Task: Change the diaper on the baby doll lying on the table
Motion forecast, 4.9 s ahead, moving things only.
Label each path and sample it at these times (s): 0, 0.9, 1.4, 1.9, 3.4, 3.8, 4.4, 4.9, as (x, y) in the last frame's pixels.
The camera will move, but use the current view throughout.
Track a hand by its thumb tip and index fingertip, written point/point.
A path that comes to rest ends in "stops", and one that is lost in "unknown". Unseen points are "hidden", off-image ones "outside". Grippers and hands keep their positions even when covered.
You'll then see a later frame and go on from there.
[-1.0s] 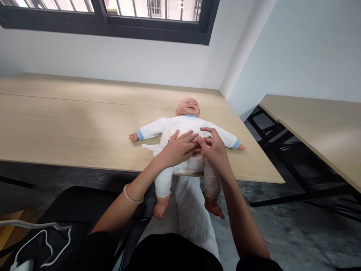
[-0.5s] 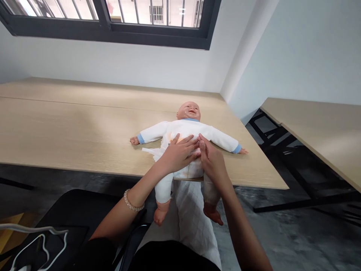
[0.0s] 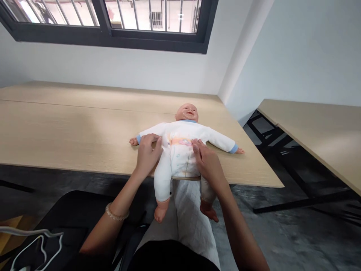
left hand: (161, 140)/(163, 142) (152, 160)/(145, 161) (150, 156)/(143, 152) (149, 149)/(143, 145) (154, 143)/(149, 139) (162, 136)/(156, 134) (175, 137)/(166, 135) (177, 141)/(177, 136)
right hand: (193, 147)/(188, 142) (193, 148)/(189, 143) (192, 148)/(189, 142) (192, 149)/(189, 142) (159, 135)/(161, 136) (167, 132)/(166, 126) (174, 137)/(172, 137) (176, 134)/(178, 130)

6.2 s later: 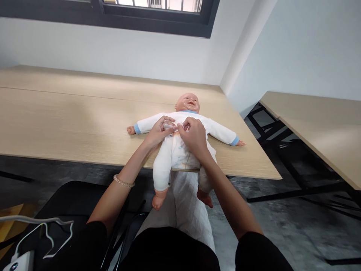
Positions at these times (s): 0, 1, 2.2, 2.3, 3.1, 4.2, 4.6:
left hand: (179, 128)/(175, 123) (189, 146)/(188, 132) (175, 163)/(172, 160) (175, 165)/(172, 163) (176, 163)/(174, 163) (175, 149)/(172, 151) (177, 144)/(174, 147)
right hand: (180, 125)/(185, 130) (193, 132)/(191, 125) (201, 168)/(202, 163) (200, 169)/(201, 166) (201, 167)/(200, 166) (202, 154)/(203, 157) (203, 148)/(202, 152)

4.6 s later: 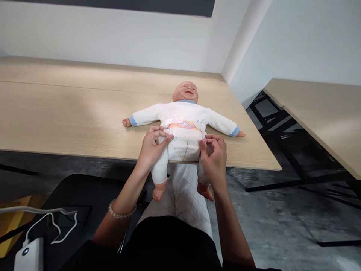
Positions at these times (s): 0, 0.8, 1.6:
left hand: (174, 136)/(171, 139) (172, 157)/(171, 159) (170, 156)/(170, 158)
right hand: (201, 140)/(200, 144) (198, 162)/(197, 160) (199, 160)/(196, 157)

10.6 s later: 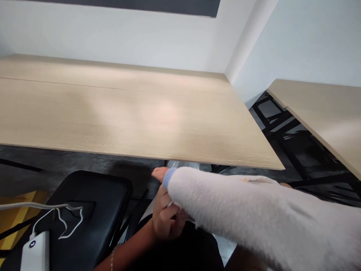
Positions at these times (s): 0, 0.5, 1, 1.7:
baby doll in white outfit: hidden (230, 191) (201, 169) (188, 167)
white printed diaper: hidden (182, 211) (192, 193) (187, 191)

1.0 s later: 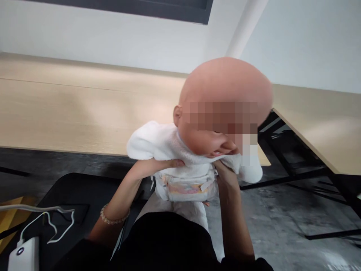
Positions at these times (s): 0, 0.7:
baby doll in white outfit: (193, 166) (181, 164)
left hand: (183, 160)/(181, 139) (167, 147)/(162, 135)
right hand: (206, 152)/(203, 147) (198, 181)/(204, 180)

